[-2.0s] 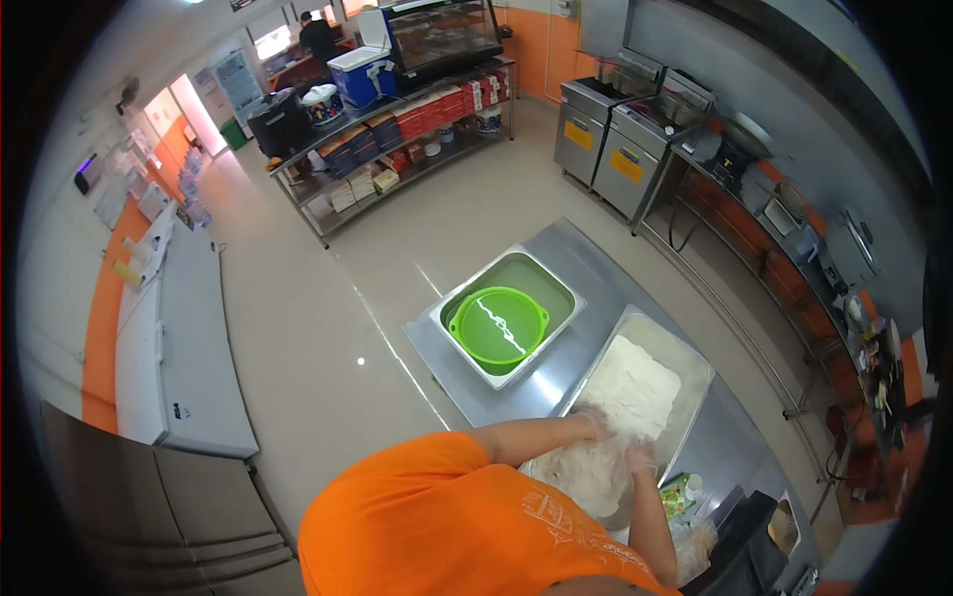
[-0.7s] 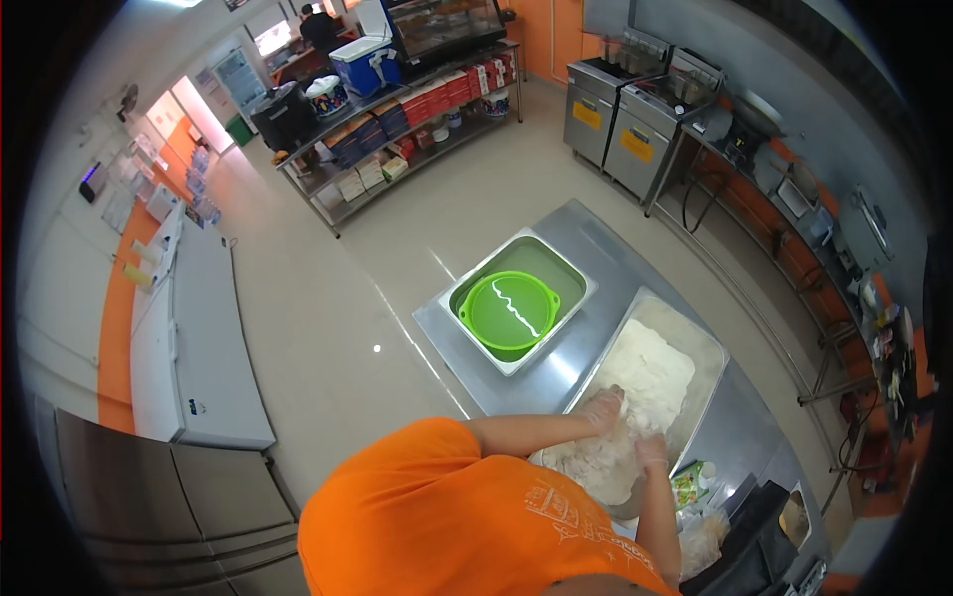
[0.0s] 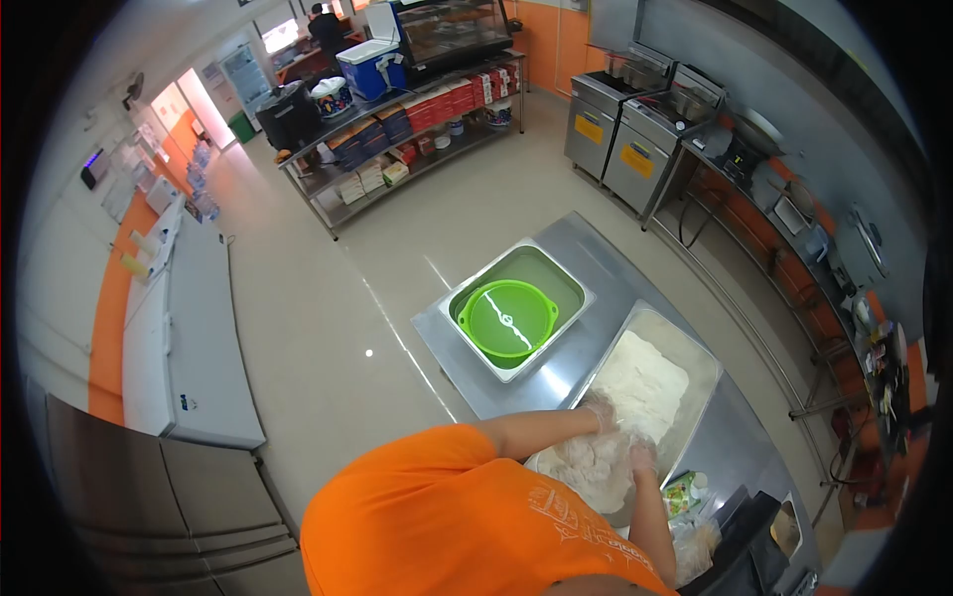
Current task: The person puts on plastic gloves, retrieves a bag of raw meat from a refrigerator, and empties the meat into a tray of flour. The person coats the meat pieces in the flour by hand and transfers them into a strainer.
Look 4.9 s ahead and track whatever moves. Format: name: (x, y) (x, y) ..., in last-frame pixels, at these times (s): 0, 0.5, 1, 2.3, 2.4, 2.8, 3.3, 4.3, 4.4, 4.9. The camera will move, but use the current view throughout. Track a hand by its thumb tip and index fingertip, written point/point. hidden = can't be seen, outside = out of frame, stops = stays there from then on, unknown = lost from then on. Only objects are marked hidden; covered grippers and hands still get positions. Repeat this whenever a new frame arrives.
flour-coated raw meat pieces: (603, 454) (590, 468) (605, 457) (594, 465) (591, 468) (583, 462) (614, 451) (597, 466) (591, 473) (597, 457)
left hand: (619, 426)/(607, 412) (617, 455)/(602, 448) (629, 430)/(615, 435) (614, 449)/(596, 437) (618, 449)/(594, 439) (614, 448)/(602, 435) (603, 442)/(607, 417) (603, 454)/(593, 436) (608, 457)/(590, 437) (610, 442)/(605, 436)
right hand: (625, 452)/(627, 445) (610, 450)/(590, 447) (633, 439)/(623, 445) (612, 466)/(604, 472) (611, 459)/(591, 461) (606, 440)/(589, 436) (630, 431)/(648, 419) (609, 472)/(614, 478) (606, 472)/(604, 480) (622, 442)/(599, 436)

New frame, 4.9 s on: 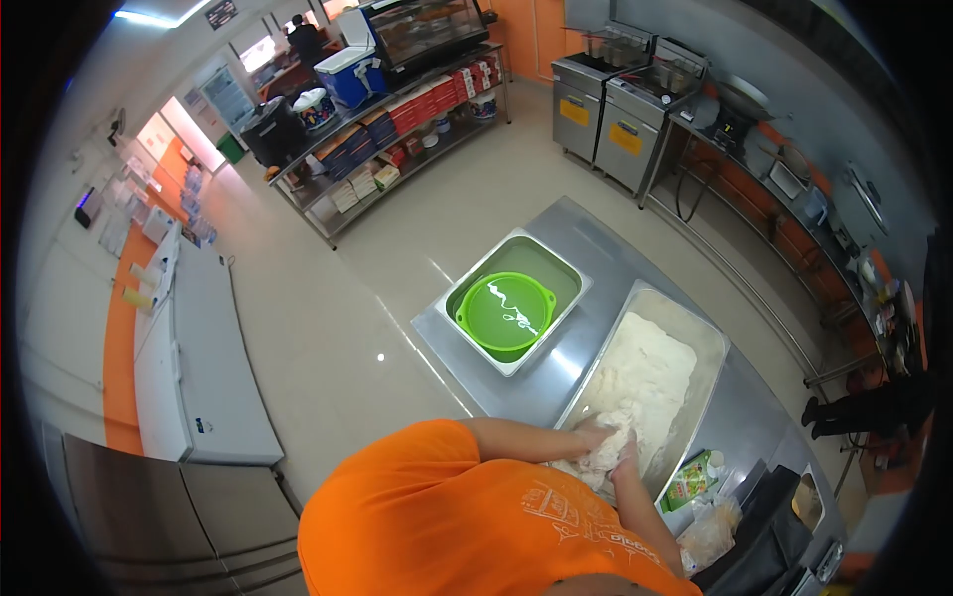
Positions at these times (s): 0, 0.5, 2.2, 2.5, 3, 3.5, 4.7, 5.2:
flour-coated raw meat pieces: (608, 444) (620, 434) (621, 435) (625, 444) (609, 454) (606, 419) (606, 456) (607, 448)
left hand: (620, 428)/(615, 421) (621, 423)/(611, 400) (622, 415)/(612, 393) (625, 425)/(623, 406) (644, 422)/(638, 419) (635, 451)/(635, 446) (621, 435)/(597, 417) (610, 430)/(611, 434)
right hand: (633, 426)/(609, 421) (636, 422)/(655, 419) (666, 395)/(656, 382) (667, 392)/(656, 378) (658, 381)/(652, 378) (646, 389)/(652, 377) (611, 461)/(610, 468) (621, 426)/(606, 425)

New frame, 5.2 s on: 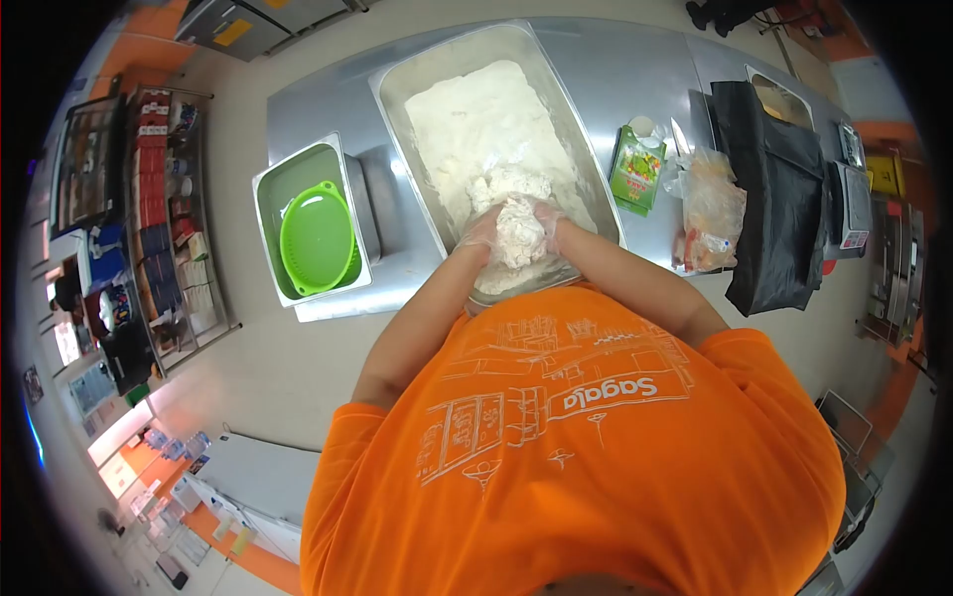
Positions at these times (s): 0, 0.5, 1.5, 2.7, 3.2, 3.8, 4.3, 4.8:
flour-coated raw meat pieces: (518, 231) (510, 204) (527, 223) (530, 233) (512, 219) (511, 220) (524, 225) (509, 217)
left hand: (508, 207)/(516, 206) (478, 196)/(471, 184) (473, 168)/(447, 171) (515, 201)/(481, 207) (503, 200)/(501, 202) (511, 147)/(476, 128) (521, 209)/(496, 185) (502, 190)/(493, 200)
right hand: (511, 196)/(498, 208) (508, 164)/(531, 146) (525, 232)/(531, 226) (535, 197)/(540, 211) (498, 190)/(515, 189) (526, 165)/(539, 167) (541, 219)/(551, 217) (512, 193)/(520, 202)

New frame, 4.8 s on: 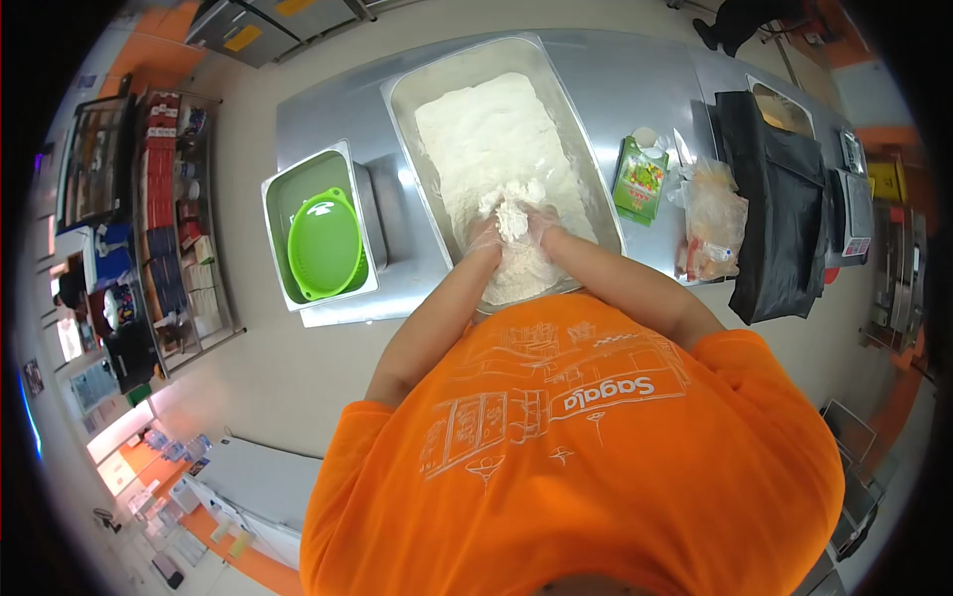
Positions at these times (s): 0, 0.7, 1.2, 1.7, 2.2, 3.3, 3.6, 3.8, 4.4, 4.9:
flour-coated raw meat pieces: (514, 226) (514, 218) (530, 239) (523, 244) (538, 196) (523, 234) (520, 233) (524, 231) (525, 219) (517, 227)
left hand: (507, 200)/(499, 210) (511, 233)/(494, 217) (530, 215)/(502, 200) (505, 206)/(515, 219) (516, 176)/(485, 173) (516, 202)/(483, 204) (502, 198)/(500, 209) (508, 195)/(518, 205) (510, 236)/(483, 215) (511, 189)/(478, 185)
right hand: (518, 203)/(525, 212) (504, 194)/(505, 171) (542, 231)/(549, 224) (521, 206)/(508, 222) (553, 176)/(559, 160) (538, 207)/(545, 224) (523, 207)/(514, 218) (527, 198)/(519, 206) (543, 167)/(546, 158) (533, 172)/(551, 179)

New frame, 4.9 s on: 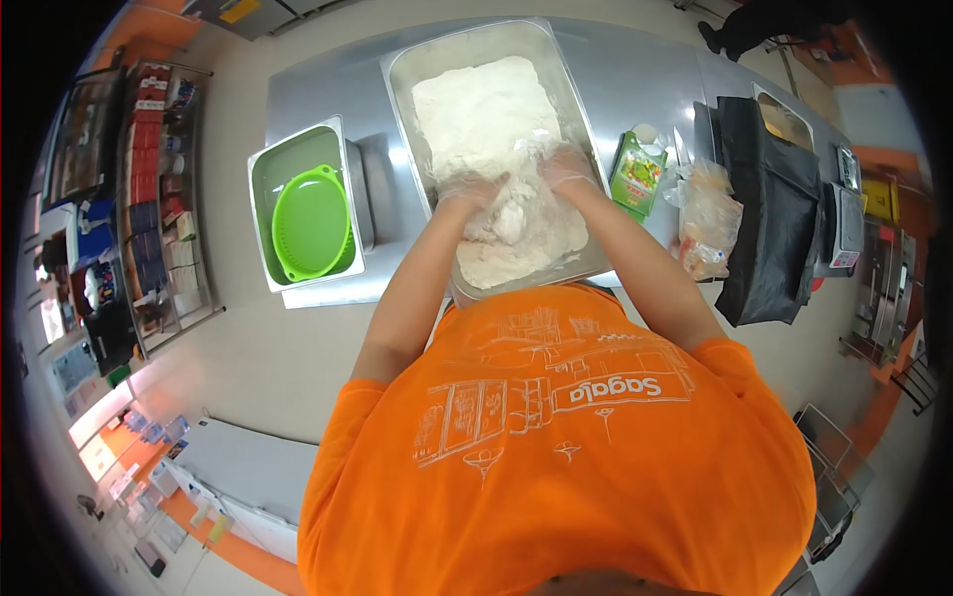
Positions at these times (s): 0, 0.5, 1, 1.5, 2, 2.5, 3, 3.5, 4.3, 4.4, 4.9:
flour-coated raw meat pieces: (511, 215) (513, 231) (519, 209) (506, 225) (521, 235) (524, 245) (514, 223) (512, 226) (519, 232) (520, 218) (507, 192)
left hand: (507, 175)/(473, 170) (504, 189)/(485, 212) (497, 180)/(477, 171) (491, 163)/(454, 155) (512, 204)/(478, 197) (513, 190)/(486, 181) (489, 227)/(487, 204) (490, 166)/(458, 164) (504, 211)/(513, 211) (511, 201)/(514, 200) (506, 223)/(481, 204)
right hand: (531, 160)/(547, 168) (516, 195)/(505, 212) (524, 181)/(537, 174) (505, 184)/(511, 176) (530, 207)/(526, 219) (532, 206)/(531, 211) (539, 161)/(547, 155) (518, 173)/(527, 170) (504, 193)/(493, 206) (519, 175)/(515, 186) (522, 129)/(541, 119)

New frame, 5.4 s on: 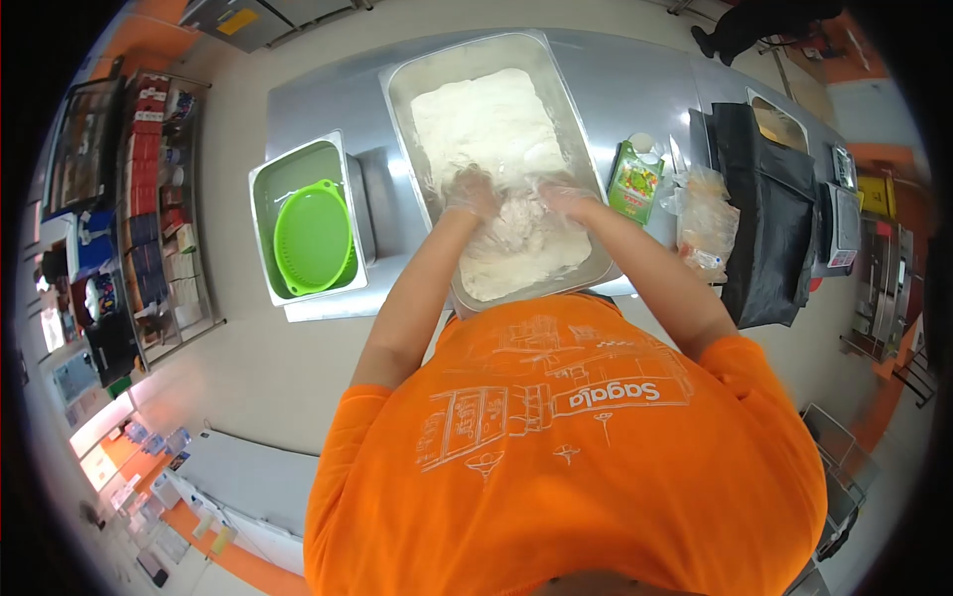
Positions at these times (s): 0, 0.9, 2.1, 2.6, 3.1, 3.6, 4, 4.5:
flour-coated raw meat pieces: (520, 221) (515, 220) (513, 245) (520, 206) (505, 218) (521, 235) (511, 247) (520, 229)
left hand: (507, 188)/(482, 177) (496, 193)/(472, 188) (503, 211)/(503, 218) (505, 221)/(477, 190) (492, 174)/(470, 165) (516, 216)/(479, 199) (506, 209)/(466, 207) (518, 220)/(486, 195)
right hand: (523, 189)/(535, 178) (525, 181)/(515, 184) (516, 216)/(522, 223) (538, 196)/(554, 186) (501, 210)/(497, 197) (533, 238)/(537, 233) (510, 213)/(513, 221) (526, 200)/(541, 182)

